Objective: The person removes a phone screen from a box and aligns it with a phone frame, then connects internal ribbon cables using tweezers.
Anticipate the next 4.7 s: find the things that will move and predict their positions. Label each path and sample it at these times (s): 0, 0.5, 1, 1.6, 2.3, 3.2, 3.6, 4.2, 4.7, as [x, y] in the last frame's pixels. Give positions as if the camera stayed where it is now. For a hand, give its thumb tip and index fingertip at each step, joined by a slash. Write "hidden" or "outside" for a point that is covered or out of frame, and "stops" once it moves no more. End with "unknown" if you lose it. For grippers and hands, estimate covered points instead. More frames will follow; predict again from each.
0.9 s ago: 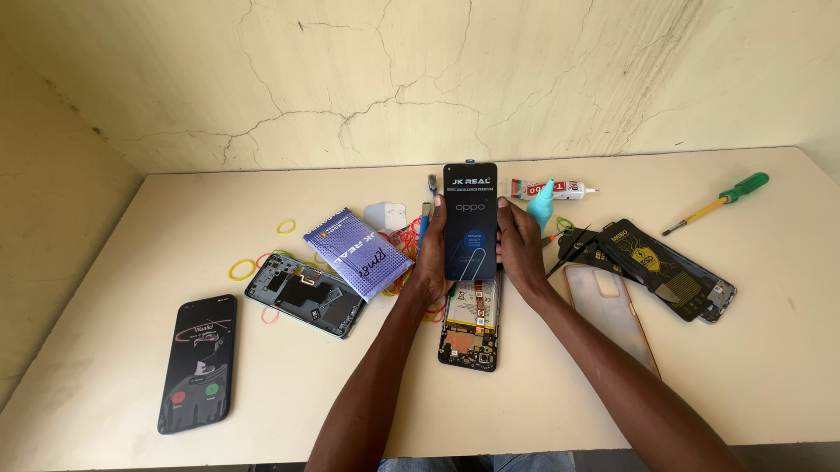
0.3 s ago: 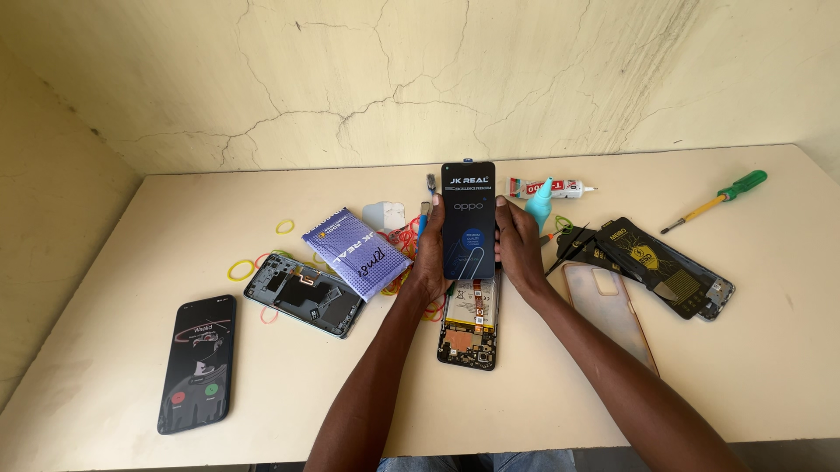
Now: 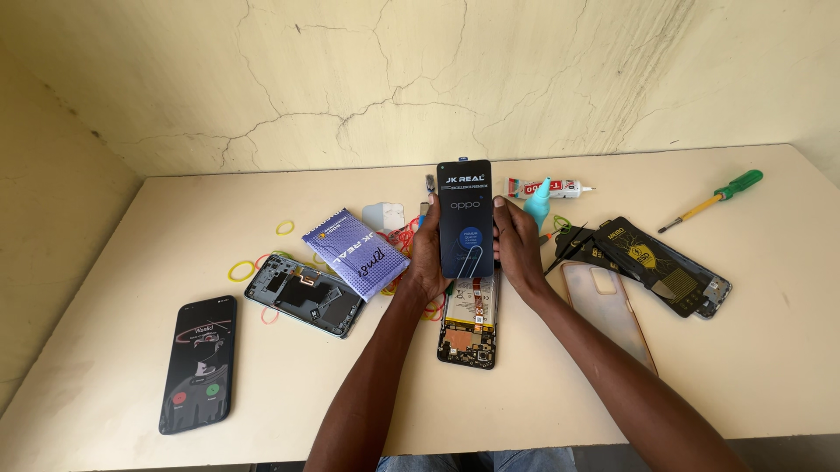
JK Real replacement phone screen: [466, 219] [469, 218] [471, 214] [473, 212] [464, 213] [454, 206] [455, 208] [461, 205] [450, 181]
open phone frame with battery and circuit board: [469, 317] [469, 317] [469, 317] [469, 317] [469, 317] [469, 317] [469, 317] [464, 301] [461, 274]
left hand: [428, 196]/[485, 208] [430, 196]/[475, 201] [421, 193]/[474, 198] [422, 200]/[471, 202] [458, 212]/[472, 214] [448, 204]/[465, 204] [451, 204]/[469, 203] [458, 205]/[476, 197] [421, 172]/[459, 167]
right hand: [498, 200]/[493, 229] [476, 218]/[484, 228] [487, 214]/[492, 230] [484, 221]/[486, 221] [486, 207]/[487, 218] [498, 197]/[490, 234] [517, 250]/[515, 246] [487, 356]/[485, 279] [488, 292]/[486, 256]

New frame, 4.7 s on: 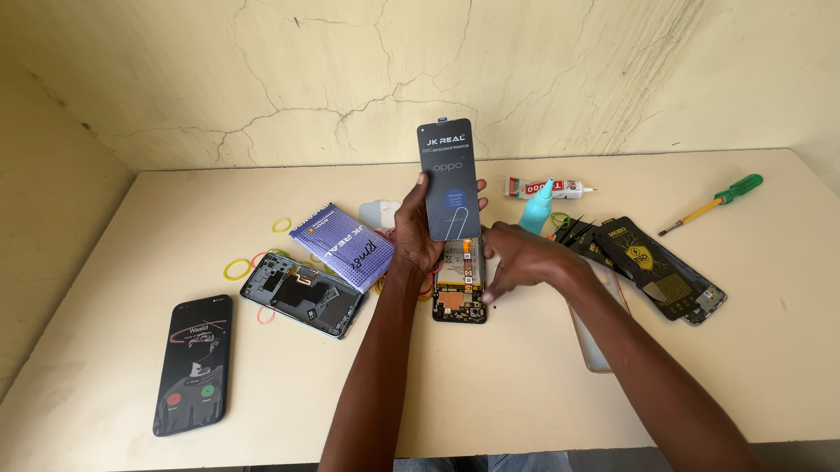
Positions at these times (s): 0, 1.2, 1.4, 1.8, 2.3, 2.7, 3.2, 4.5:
left hand: [420, 172]/[459, 166] [423, 172]/[460, 174] [423, 171]/[460, 174] [419, 168]/[464, 165] [423, 177]/[466, 172] [422, 175]/[468, 172] [422, 176]/[466, 173] [438, 170]/[464, 173]
right hand: [486, 296]/[485, 258] [484, 209]/[479, 203] [481, 205]/[479, 206] [478, 206]/[479, 207] [479, 205]/[479, 211] [479, 204]/[479, 210] [479, 207]/[479, 212] [491, 215]/[471, 205]

